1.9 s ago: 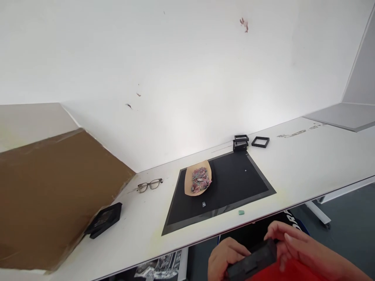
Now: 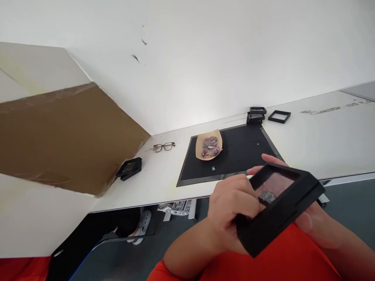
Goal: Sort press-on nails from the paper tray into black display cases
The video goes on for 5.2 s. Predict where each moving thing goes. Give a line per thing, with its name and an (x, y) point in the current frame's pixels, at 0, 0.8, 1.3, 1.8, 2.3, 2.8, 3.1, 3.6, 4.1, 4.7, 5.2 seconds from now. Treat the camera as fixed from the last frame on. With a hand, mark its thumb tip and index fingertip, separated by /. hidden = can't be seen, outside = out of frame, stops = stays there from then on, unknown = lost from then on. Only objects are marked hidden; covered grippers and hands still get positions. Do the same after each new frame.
black hinged display case: (278, 205) (276, 184) (268, 189) (266, 165) (270, 176) (273, 176) (271, 177) (266, 180) (266, 183) (269, 186) (271, 187)
left hand: (282, 208)/(244, 220) (264, 172)/(261, 171) (283, 239)/(272, 166) (263, 175)/(244, 164) (284, 203)/(255, 192) (282, 205)/(264, 167) (278, 209)/(263, 166) (273, 208)/(271, 176) (269, 203)/(267, 175) (261, 198)/(264, 173) (249, 196)/(264, 187)

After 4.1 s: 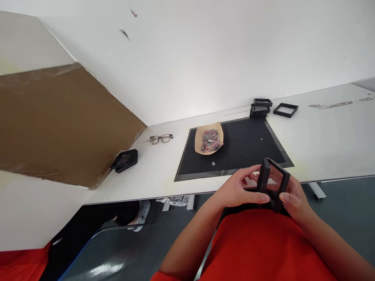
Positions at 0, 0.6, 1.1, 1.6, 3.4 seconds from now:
black hinged display case: (272, 183) (277, 187) (280, 189) (279, 194) (266, 177)
left hand: (277, 208)/(274, 175) (268, 202)/(269, 171) (257, 200)/(270, 188) (233, 190)/(270, 176) (249, 162)/(246, 168)
right hand: (279, 190)/(261, 159) (292, 195)/(258, 169) (312, 193)/(270, 170) (324, 214)/(274, 183) (280, 179)/(274, 166)

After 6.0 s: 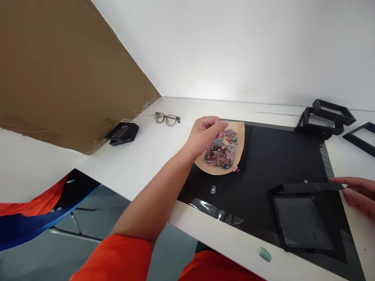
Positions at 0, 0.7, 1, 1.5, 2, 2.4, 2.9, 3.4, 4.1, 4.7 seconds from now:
left hand: (228, 123)/(217, 135) (223, 140)/(228, 123) (219, 139)/(228, 110) (220, 138)/(225, 120) (227, 133)/(226, 116) (224, 130)/(227, 119) (230, 130)/(235, 116) (282, 192)/(292, 178) (298, 220)/(301, 212) (287, 211)/(287, 196)

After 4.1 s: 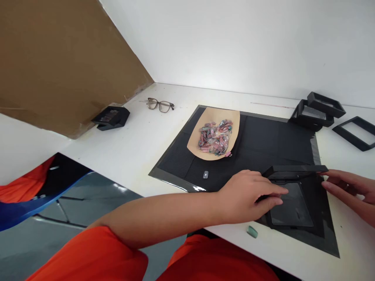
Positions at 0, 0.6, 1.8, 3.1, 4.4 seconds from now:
left hand: (284, 203)/(288, 196) (275, 195)/(276, 183) (227, 122)/(219, 125) (222, 127)/(222, 121) (218, 132)/(220, 132)
right hand: (319, 183)/(316, 180) (318, 184)/(317, 181) (321, 186)/(322, 186) stops

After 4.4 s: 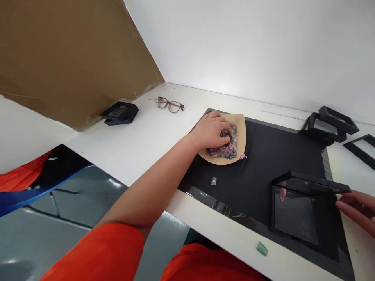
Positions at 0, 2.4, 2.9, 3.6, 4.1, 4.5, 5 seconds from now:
decorated mauve press-on nail: hidden (236, 124) (245, 128) (292, 187) (338, 245) (330, 243) (329, 237)
left hand: (228, 138)/(229, 138) (240, 121)/(233, 124) (255, 126)/(242, 133) outside/(332, 260) outside/(334, 252) (374, 264)/(328, 249) (370, 256)/(330, 246)

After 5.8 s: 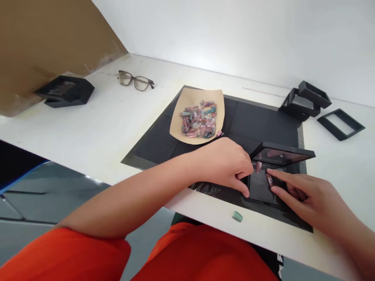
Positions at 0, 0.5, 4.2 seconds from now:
decorated mauve press-on nail: (270, 180) (270, 180) (257, 166)
left hand: (248, 197)/(229, 177) (249, 198)/(239, 182) (230, 148)/(215, 145)
right hand: (274, 187)/(265, 174) (275, 193)/(271, 188) unknown

